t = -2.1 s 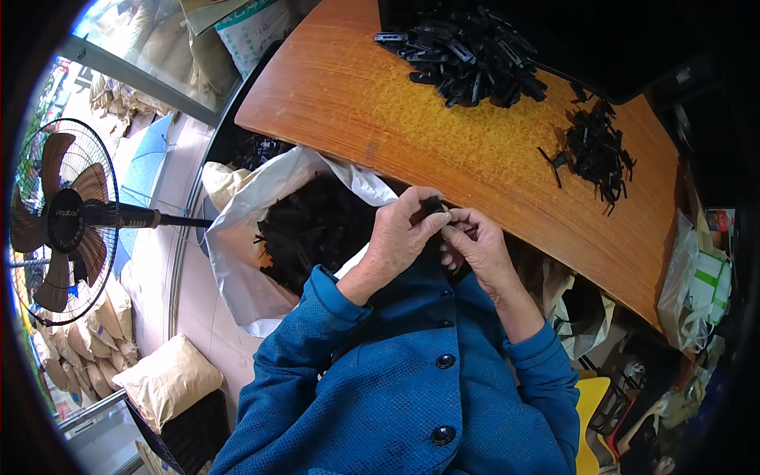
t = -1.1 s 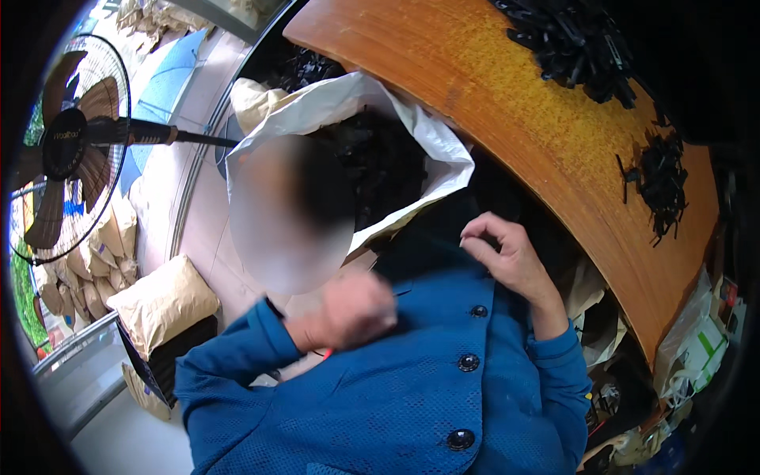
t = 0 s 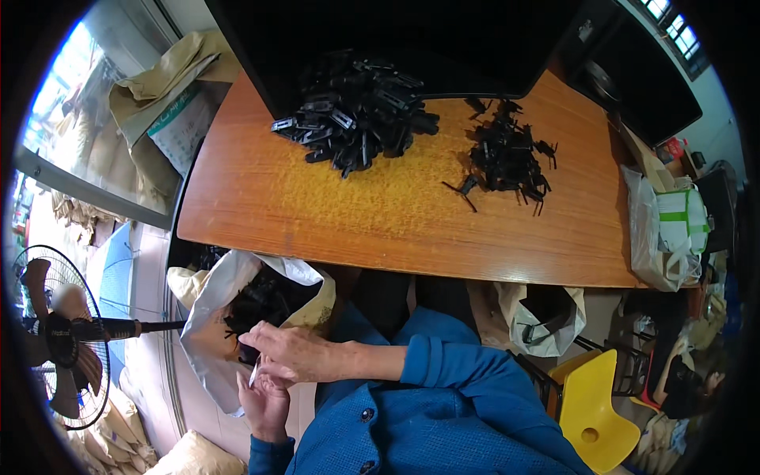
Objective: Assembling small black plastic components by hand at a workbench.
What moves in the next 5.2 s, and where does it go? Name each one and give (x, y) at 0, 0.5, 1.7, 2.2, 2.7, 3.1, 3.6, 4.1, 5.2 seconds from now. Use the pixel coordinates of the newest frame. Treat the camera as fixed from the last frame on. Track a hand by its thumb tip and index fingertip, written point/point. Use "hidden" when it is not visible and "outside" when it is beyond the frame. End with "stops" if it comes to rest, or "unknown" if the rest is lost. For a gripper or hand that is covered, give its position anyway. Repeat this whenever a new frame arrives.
flat black plastic housing: hidden hidden (336, 213) (367, 232) (382, 230) (373, 215) hidden hidden (377, 255)
black T-shaped plastic lever: (468, 185) (468, 185) (384, 223) (381, 235) (398, 236) (392, 221) hidden hidden (388, 265)
flat black plastic housing: hidden hidden hidden hidden hidden hidden hidden (292, 142) (403, 218)
black T-shaped plastic lever: hidden hidden hidden hidden hidden hidden hidden (481, 189) (456, 216)
left hand: (242, 368)/(269, 359) (316, 226)/(314, 218) (319, 217)/(319, 206) (369, 233)/(365, 217) (389, 235)/(385, 218) (382, 217)/(379, 206) (277, 148)/(276, 137) (280, 143)/(279, 131) (396, 217)/(394, 213)
right hand: (270, 365)/(254, 337) (466, 208)/(470, 184) (400, 233)/(400, 218) (390, 247)/(389, 236) (393, 251)/(397, 228) (386, 247)/(394, 231) (500, 184)/(503, 168) (485, 194)/(490, 184) (463, 226)/(468, 218)

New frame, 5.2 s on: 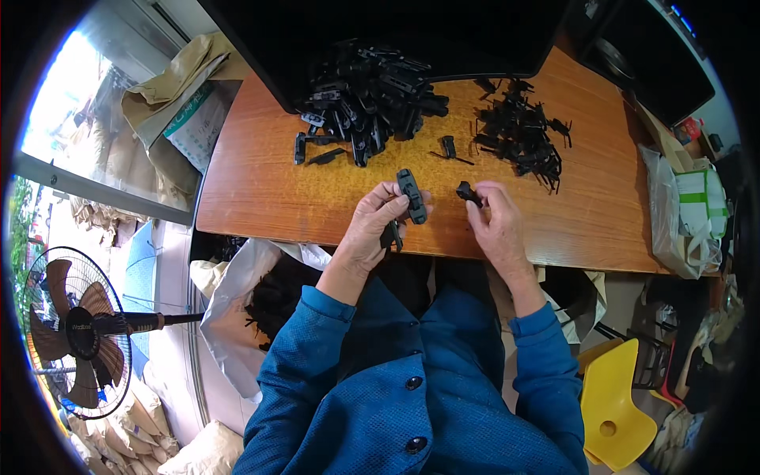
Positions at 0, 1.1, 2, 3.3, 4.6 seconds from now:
flat black plastic housing: (412, 196) (367, 234) hidden hidden hidden
black T-shaped plastic lever: (468, 194) (391, 240) hidden hidden hidden
flat black plastic housing: (327, 156) (327, 156) (327, 156) (379, 227) hidden
black T-shaped plastic lever: (449, 147) (449, 147) (449, 147) (391, 240) hidden
left hand: (405, 195)/(403, 192) (376, 239)/(371, 222) (323, 164)/(320, 151) (387, 235)/(380, 232) (308, 161)/(296, 159)
right hand: (475, 204)/(480, 195) (378, 257)/(382, 241) (413, 280)/(409, 270) (396, 245)/(406, 242) (491, 144)/(480, 132)

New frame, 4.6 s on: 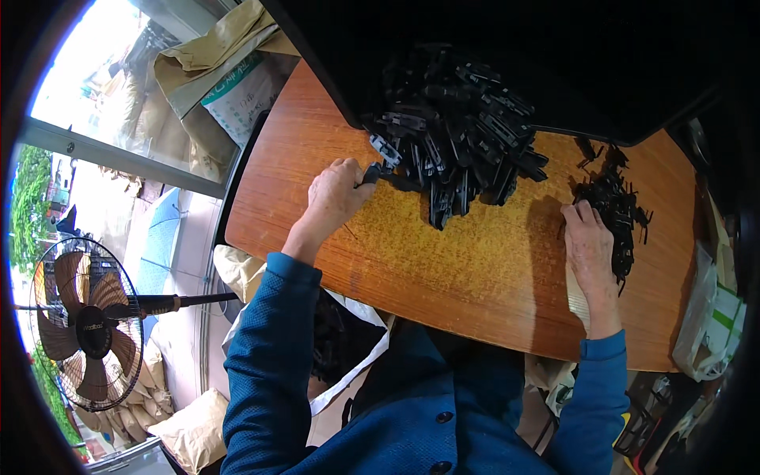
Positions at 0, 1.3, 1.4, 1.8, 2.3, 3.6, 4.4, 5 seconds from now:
flat black plastic housing: hidden (449, 355) (434, 356) (367, 375) hidden hidden hidden hidden
black T-shaped plastic lever: hidden (459, 383) (444, 381) (372, 396) hidden hidden hidden hidden
flat black plastic housing: (372, 175) (471, 316) (452, 317) (363, 342) hidden hidden hidden hidden
black T-shaped plastic lever: hidden (494, 336) (479, 337) (392, 344) hidden hidden hidden hidden
flat black plastic housing: hidden hidden hidden hidden hidden (447, 325) (457, 322) (388, 256)
black T-shaped plastic lever: hidden (575, 244) (575, 244) (575, 244) (575, 244) (465, 354) (481, 330) (400, 268)
left hand: (368, 188)/(353, 181) (481, 326)/(477, 308) (464, 328)/(462, 304) (372, 348)/(370, 330) (310, 309)/(303, 290) (439, 319)/(437, 323) (464, 334)/(456, 324) (382, 239)/(388, 239)
right hand: (576, 228)/(569, 211) (497, 340)/(499, 345) (482, 348)/(484, 350) (379, 353)/(389, 334) (526, 289)/(541, 267) (464, 364)/(467, 331) (468, 339)/(481, 314) (572, 253)/(576, 223)

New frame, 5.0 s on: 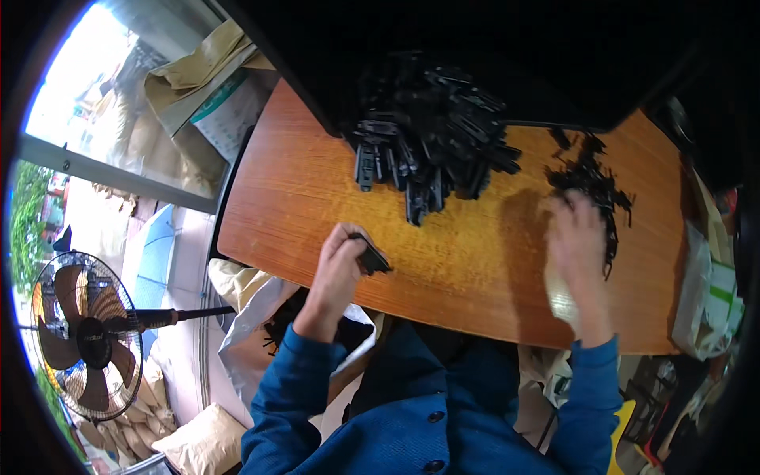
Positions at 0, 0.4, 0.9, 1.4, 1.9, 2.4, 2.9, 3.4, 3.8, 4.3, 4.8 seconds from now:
flat black plastic housing: (368, 254) (360, 262) (350, 270) hidden hidden hidden hidden hidden hidden hidden hidden
black T-shaped plastic lever: (380, 265) (370, 268) (359, 271) hidden hidden hidden hidden hidden hidden hidden hidden
flat black plastic housing: (365, 167) (363, 162) (378, 217) (431, 331) (412, 333) (384, 313) (306, 328) hidden hidden hidden hidden
black T-shaped plastic lever: hidden hidden (500, 259) (449, 325) (440, 323) (412, 315) hidden hidden hidden hidden hidden
flat black plastic housing: hidden hidden (357, 164) (357, 164) (357, 164) (357, 164) (357, 164) (359, 158) (367, 207) (416, 294) (427, 315)
black T-shaped plastic lever: hidden hidden hidden hidden hidden hidden hidden hidden (558, 182) (437, 306) (439, 313)
left hand: (362, 238)/(367, 238) (368, 180)/(351, 170) (374, 231)/(367, 231) (428, 306)/(425, 312) (431, 324)/(420, 316) (392, 314)/(378, 302) (322, 333)/(312, 319) (359, 174)/(351, 162) (363, 213)/(362, 205) (417, 299)/(409, 281) (429, 319)/(425, 304)
right hand: (551, 239)/(552, 209) (577, 200)/(575, 181) (509, 262)/(510, 253) (449, 336)/(452, 313) (436, 333)/(435, 319) (397, 322)/(398, 303) (493, 243)/(493, 207) (576, 152)/(562, 137) (556, 173)/(558, 170) (444, 318)/(441, 286) (442, 326)/(447, 316)

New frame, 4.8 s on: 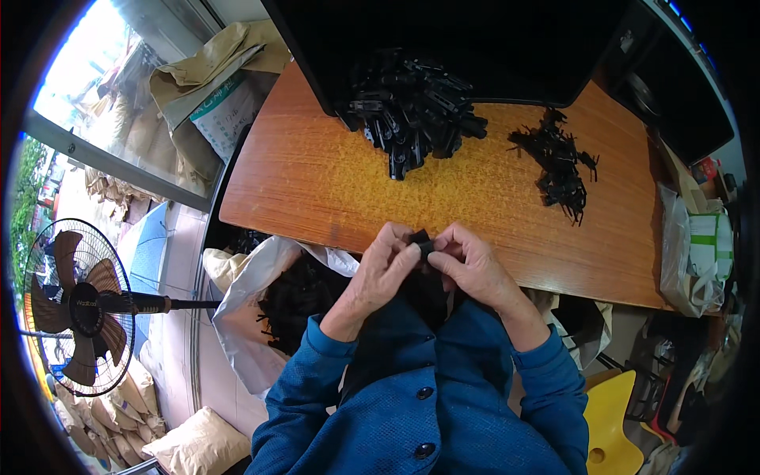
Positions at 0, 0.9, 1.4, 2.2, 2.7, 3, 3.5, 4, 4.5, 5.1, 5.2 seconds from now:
flat black plastic housing: (417, 241) (374, 176) (359, 176) (338, 176) (408, 278) (396, 298) (404, 302) (388, 304) (357, 312) hidden hidden
black T-shaped plastic lever: (427, 248) (388, 200) (335, 171) (344, 186) (418, 284) (406, 301) (412, 307) (396, 310) (362, 322) hidden hidden
flat black plastic housing: hidden hidden (344, 127) (349, 142) (425, 221) (428, 266) (426, 270) (392, 258) (356, 270) hidden hidden
black T-shaped plastic lever: hidden hidden (546, 126) (519, 165) (458, 219) (458, 244) (451, 267) (416, 254) (383, 273) hidden hidden
left hand: (418, 255)/(414, 242) (371, 183)/(375, 180) (335, 135)/(329, 131) (351, 148)/(351, 147) (429, 230)/(426, 225) (425, 238)/(433, 246) (421, 243)/(441, 263) (402, 264)/(401, 260) (360, 279)/(358, 274) (360, 160)/(359, 148) (361, 149)/(364, 136)
right hand: (431, 258)/(435, 251) (473, 171)/(478, 150) (553, 128)/(553, 120) (516, 171)/(518, 150) (454, 231)/(470, 212) (456, 254)/(467, 234) (448, 276)/(453, 265) (428, 286)/(436, 242) (380, 281)/(383, 264) (526, 173)/(527, 161) (527, 173)/(528, 159)

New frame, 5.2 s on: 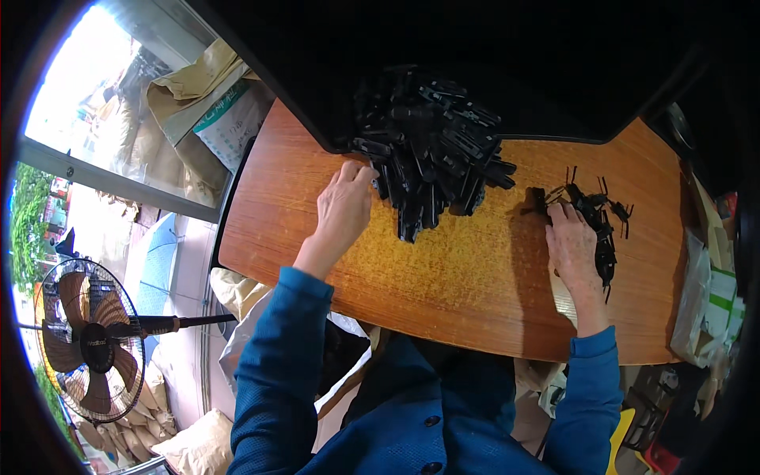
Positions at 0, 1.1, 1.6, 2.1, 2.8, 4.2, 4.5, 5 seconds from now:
flat black plastic housing: hidden (445, 306) (444, 308) (431, 293) hidden (407, 347) hidden hidden
black T-shaped plastic lever: (538, 201) (469, 338) (466, 341) (456, 312) (324, 208) hidden hidden hidden
flat black plastic housing: hidden hidden hidden hidden hidden (457, 317) (455, 304) (420, 297)
black T-shaped plastic lever: hidden (543, 216) (543, 216) (543, 216) (534, 207) (470, 334) (480, 321) (452, 309)
left hand: (368, 195)/(370, 180) (432, 304)/(436, 306) (446, 312)/(446, 305) (439, 306)/(438, 283) (375, 193)/(382, 176) (448, 304)/(448, 309) (458, 317)/(455, 310) (425, 308)/(423, 295)
right hand: (555, 227)/(557, 212) (460, 325)/(476, 313) (460, 323)/(471, 320) (443, 313)/(452, 293) (537, 215)/(536, 192) (466, 334)/(465, 316) (469, 321)/(471, 307) (437, 312)/(448, 292)

